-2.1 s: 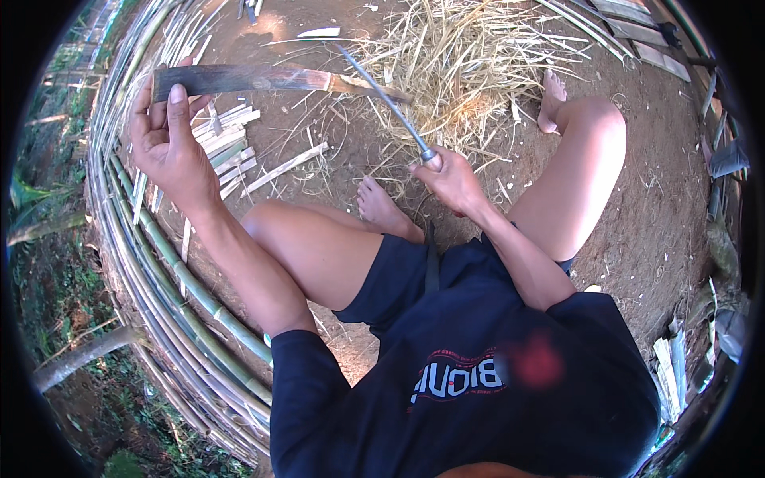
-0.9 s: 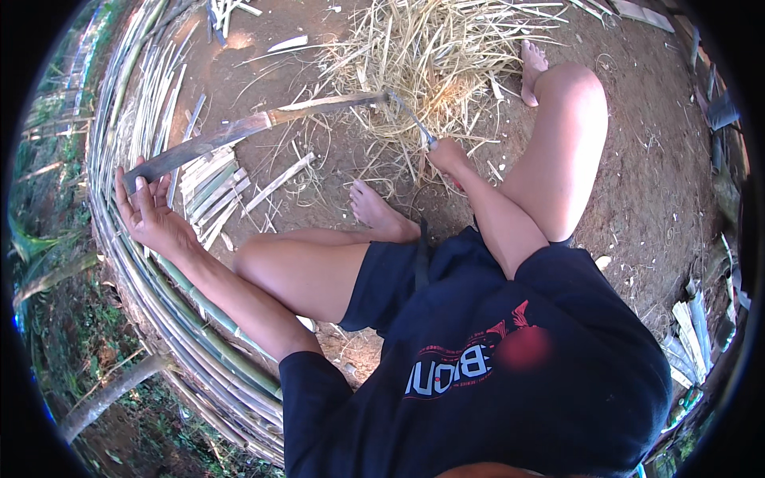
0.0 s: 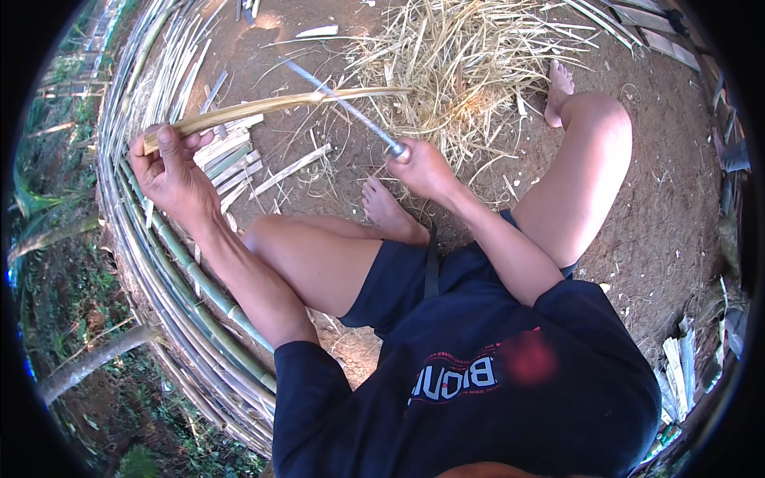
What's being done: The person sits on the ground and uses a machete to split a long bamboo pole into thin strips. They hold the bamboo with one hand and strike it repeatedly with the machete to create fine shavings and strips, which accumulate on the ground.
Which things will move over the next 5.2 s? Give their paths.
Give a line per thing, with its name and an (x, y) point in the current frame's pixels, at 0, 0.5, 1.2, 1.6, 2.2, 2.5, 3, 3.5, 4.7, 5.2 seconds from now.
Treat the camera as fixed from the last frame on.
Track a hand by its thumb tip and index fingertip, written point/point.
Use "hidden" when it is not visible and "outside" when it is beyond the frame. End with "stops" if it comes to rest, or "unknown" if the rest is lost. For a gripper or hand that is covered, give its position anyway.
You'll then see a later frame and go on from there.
flat bamboo strip: (275, 104) (282, 105) (294, 102) (360, 158) (318, 138) (290, 125) (291, 127) (288, 122) (278, 123) (282, 129)
machete with red handle: (356, 114) (374, 109) (440, 108) (443, 123) (428, 121) (331, 129) (386, 114) (409, 105) (296, 141) (362, 115)
left hand: (163, 132)/(163, 128) (156, 147)/(160, 147) (158, 157)/(157, 144) (288, 304)/(298, 282) (241, 193)/(242, 162) (192, 152)/(201, 139) (177, 170)/(185, 158) (163, 176)/(174, 165) (178, 163)/(178, 153) (184, 179)/(184, 169)
right hand: (387, 163)/(392, 163) (404, 153)/(404, 152) (445, 142)/(449, 143) (442, 154)/(446, 159) (429, 147)/(435, 152) (375, 167)/(390, 169) (412, 157)/(410, 157) (428, 147)/(428, 152) (356, 193)/(361, 184) (401, 165)/(400, 161)

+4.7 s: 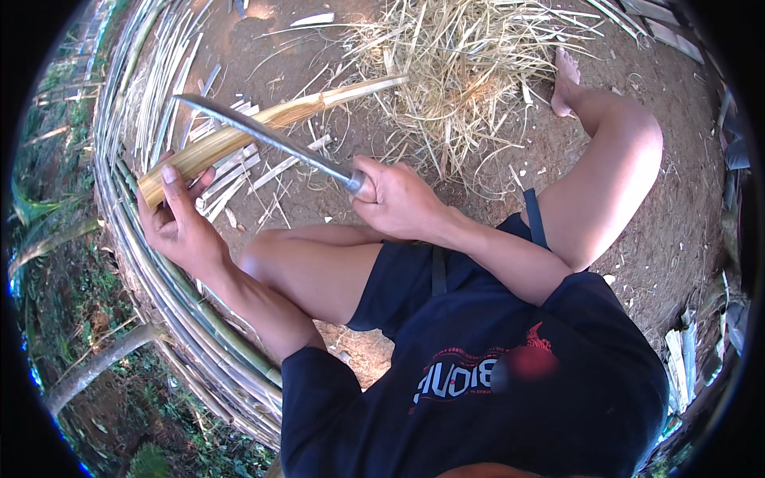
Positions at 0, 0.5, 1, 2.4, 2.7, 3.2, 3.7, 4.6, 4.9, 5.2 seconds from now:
flat bamboo strip: (273, 118) (277, 124) (283, 119) (236, 142) (292, 97) (332, 50) (354, 31) (357, 21) (356, 24) (387, 93)
machete with red handle: (293, 149) (388, 74) (419, 61) (357, 182) stops
left hand: (165, 169)/(165, 157) (173, 186)/(172, 174) (160, 195)/(160, 187) (81, 156)/(89, 123) (174, 68)/(190, 47) (278, 47)/(283, 40) (281, 61)/(280, 56) (324, 71)/(324, 58) (327, 69)/(328, 56) (324, 77)/(325, 61)
right hand: (359, 189)/(364, 179) (405, 156)/(403, 152) (415, 144)/(415, 145) (397, 183)/(405, 178) (414, 184)/(434, 182) (420, 169)/(430, 170) (424, 160)/(433, 164) (430, 149)/(436, 164) (425, 155)/(427, 160) (422, 160)/(405, 173)

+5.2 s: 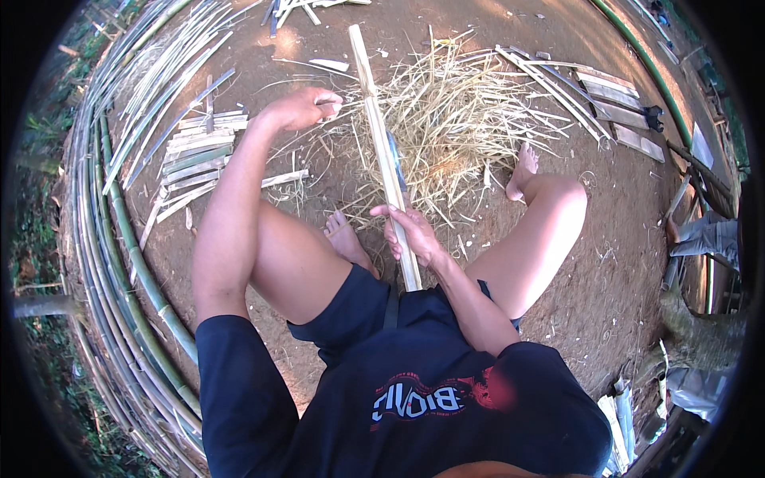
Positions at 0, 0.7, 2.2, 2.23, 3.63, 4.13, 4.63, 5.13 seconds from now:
flat bamboo strip: (380, 143) (370, 157) (310, 102) (311, 105) (306, 127) (305, 128) (293, 130) (285, 129)
machete with red handle: (398, 167) (398, 167) (404, 127) (399, 130) (376, 150) (384, 161) (373, 159) (404, 178)
left hand: (336, 113)/(340, 101) (362, 219)/(371, 207) (177, 28)/(203, 28) (187, 23)/(218, 24) (152, 80)/(178, 84) (147, 74)/(170, 80) (136, 80)/(155, 83) (132, 80)/(149, 84)
right hand: (393, 205)/(374, 214) (398, 171)/(373, 189) (401, 198)/(408, 195) (397, 197)/(405, 195) (381, 201)/(381, 200) (394, 211)/(393, 211) (383, 207)/(383, 211) (401, 215)/(402, 219)

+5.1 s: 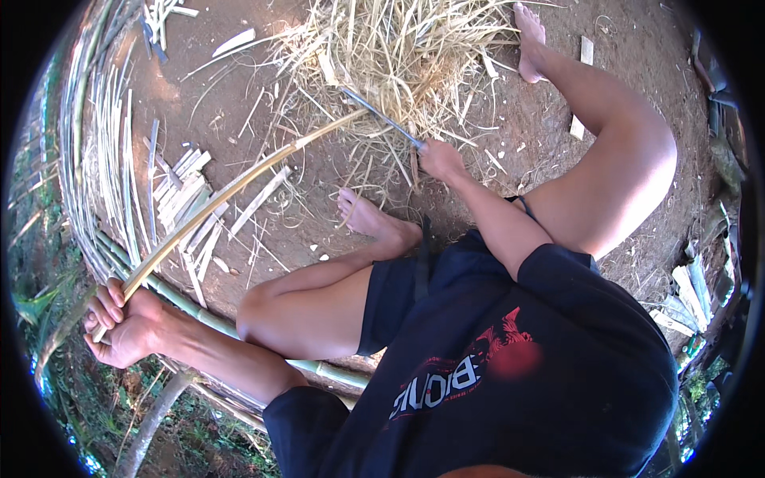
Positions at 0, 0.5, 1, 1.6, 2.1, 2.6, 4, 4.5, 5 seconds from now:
flat bamboo strip: (221, 197) (218, 206) (226, 219) (236, 220) (243, 203) (242, 195) (224, 226) (259, 251) (256, 262)
machete with red handle: (390, 122) (298, 170) (310, 151) (319, 147) (328, 150) (346, 135) (281, 186) (313, 179) (333, 159)
left hand: (87, 336)/(96, 327) (91, 343)/(103, 332) (105, 373)/(118, 359) (114, 394)/(125, 379) (105, 382)/(118, 368) (96, 366)/(109, 357) (104, 372)/(120, 356) (172, 409)/(188, 394) (175, 408)/(190, 395)
right hand: (410, 155)/(412, 156) (367, 182)/(363, 180) (366, 180)/(367, 177) (369, 173)/(368, 172) (382, 168)/(384, 169) (394, 160)/(396, 161) (357, 194)/(354, 190) (371, 194)/(372, 195) (381, 176)/(384, 177)

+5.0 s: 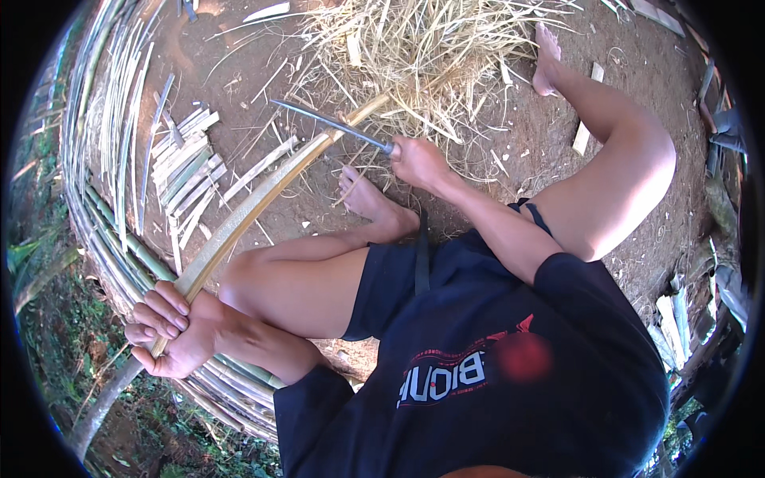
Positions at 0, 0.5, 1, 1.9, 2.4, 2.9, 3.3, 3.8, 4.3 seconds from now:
flat bamboo strip: (257, 201) (260, 187) (254, 171) (234, 183) (285, 234) (284, 196) (270, 162) (220, 170) (307, 61)
machete with red handle: (347, 129) (370, 114) (395, 120) (415, 102) (338, 149) (382, 120) (365, 120) (400, 106) (387, 103)
left hand: (131, 352)/(151, 338) (118, 348)/(138, 333) (92, 323)/(114, 311) (85, 295)/(114, 297) (170, 402)/(201, 385) (149, 390)/(182, 377) (93, 339)/(123, 333) (43, 322)/(63, 322) unknown
right hand: (392, 154)/(393, 156) (408, 141)/(410, 140) (435, 141)/(436, 143) (429, 147)/(437, 151) (396, 180)/(396, 176) (421, 151)/(418, 148) (404, 151)/(404, 149) (402, 125)/(413, 97) (387, 136)/(386, 122)

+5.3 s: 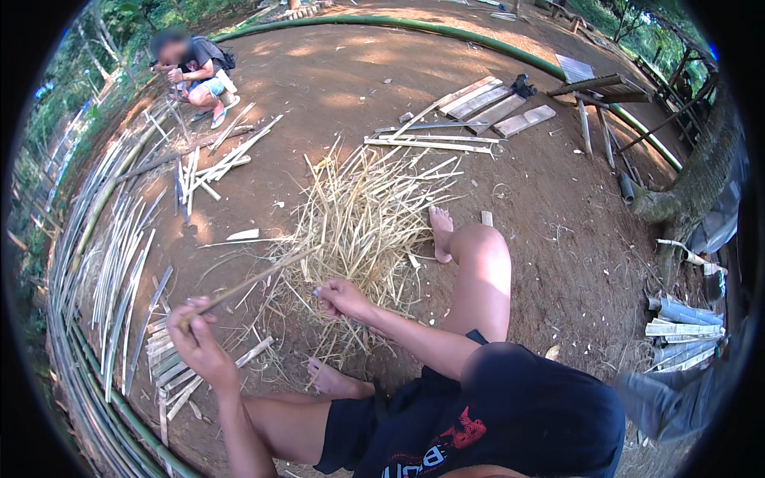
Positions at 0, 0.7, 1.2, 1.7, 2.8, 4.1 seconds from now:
flat bamboo strip: (253, 282) (224, 277) (227, 320) (261, 373) (278, 372) (237, 334)
machete with red handle: hidden (351, 316) (349, 332) (272, 379) (294, 358) (316, 314)
left hand: (193, 316)/(194, 305) (114, 288)/(140, 290) (129, 312)/(141, 309) (195, 431)/(201, 414) (211, 455)/(228, 445) (117, 360)/(128, 362)
right hand: (319, 290)/(324, 300) (372, 336)/(378, 330) (362, 363)/(367, 363) (328, 396)/(332, 387) (346, 368)/(341, 369) (351, 333)/(353, 336)

